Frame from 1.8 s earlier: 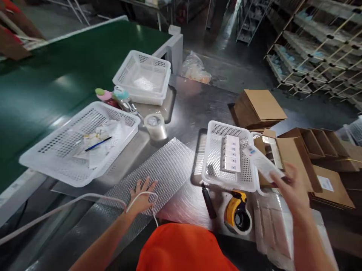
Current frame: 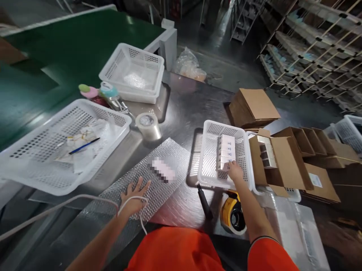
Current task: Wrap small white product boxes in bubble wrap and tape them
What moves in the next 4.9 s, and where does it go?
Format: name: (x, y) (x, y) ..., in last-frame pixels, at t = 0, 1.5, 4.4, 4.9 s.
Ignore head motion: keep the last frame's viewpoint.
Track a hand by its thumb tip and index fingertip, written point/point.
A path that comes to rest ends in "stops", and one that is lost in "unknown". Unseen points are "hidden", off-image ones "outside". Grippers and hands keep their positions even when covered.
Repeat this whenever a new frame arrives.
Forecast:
small white product box: (163, 169) (165, 165) (142, 170) (143, 173)
small white product box: (227, 166) (156, 174) (137, 174) (139, 178)
bubble wrap sheet: (139, 192) (142, 186) (123, 198) (124, 201)
left hand: (144, 202)/(149, 182) (155, 173)/(153, 178) unknown
right hand: (230, 171)/(228, 166) (184, 151)/(185, 147) (149, 180)/(154, 173) (148, 183)/(153, 173)

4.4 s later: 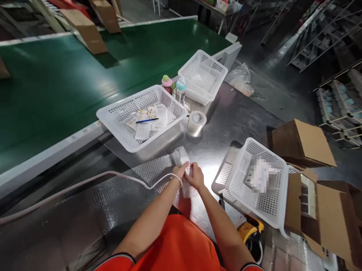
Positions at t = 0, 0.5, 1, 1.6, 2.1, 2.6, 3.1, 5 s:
small white product box: (183, 160) (186, 165) (178, 170) (193, 165) (181, 170) (189, 175) (189, 175) (191, 170)
small white product box: (180, 163) (183, 167) (174, 171) (190, 167) (177, 172) (185, 178) (185, 178) (186, 171)
bubble wrap sheet: (161, 177) (162, 180) (158, 180) (163, 183) (151, 187) (160, 183) (156, 187) (186, 173)
black utility knife: (222, 202) (222, 202) (222, 202) (222, 202) (222, 202) (222, 202) (221, 206) (225, 211)
right hand: (185, 172)/(190, 167) (184, 174)/(189, 167) (174, 180)/(185, 165) (189, 178)/(195, 167) (178, 183)/(178, 168) (197, 188)/(203, 178) (216, 210)/(216, 203) (185, 183)/(186, 173)

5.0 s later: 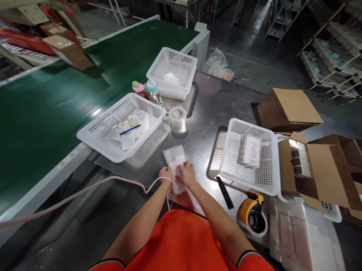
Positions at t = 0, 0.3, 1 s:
small white product box: (179, 163) (177, 165) (180, 172)
small white product box: (174, 165) (176, 170) (179, 176)
yellow tape dispenser: (253, 215) (253, 215) (245, 219)
right hand: (178, 177)/(178, 168) (176, 185)/(177, 174) (244, 227)/(244, 230)

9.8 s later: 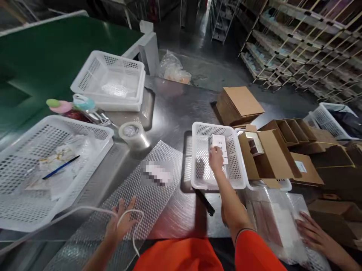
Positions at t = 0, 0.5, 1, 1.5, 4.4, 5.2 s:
small white product box: (158, 172) (158, 172) (154, 168) (157, 170) (148, 175) (133, 191)
small white product box: (219, 160) (216, 162) (150, 175) (153, 176) (145, 180) (128, 198)
bubble wrap sheet: (136, 202) (136, 202) (136, 202) (136, 202) (119, 216) (100, 240)
right hand: (208, 158)/(207, 152) (218, 165)/(220, 163) (146, 180)/(151, 170) (155, 171)/(157, 168) (146, 181)/(147, 179) (124, 211)/(132, 194)

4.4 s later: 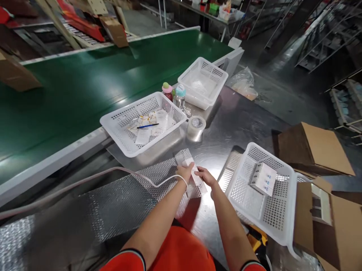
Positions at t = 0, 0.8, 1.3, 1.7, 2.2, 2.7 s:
small white product box: (191, 167) (175, 172) (199, 165) (184, 173) (191, 168) (196, 172)
small white product box: (188, 169) (170, 175) (195, 167) (180, 175) (187, 170) (192, 175)
bubble wrap sheet: (158, 184) (141, 192) (155, 187) (146, 194) (152, 193) (154, 190)
left hand: (193, 163)/(185, 165) (165, 176)/(161, 178) (167, 181)/(165, 179) (161, 181)/(159, 179) (167, 193)/(171, 176) (168, 183)/(171, 170)
right hand: (194, 173)/(193, 171) (167, 184)/(176, 175) (195, 176)/(200, 166) (171, 186)/(166, 177) (186, 177)/(191, 163) (227, 224)/(230, 221)

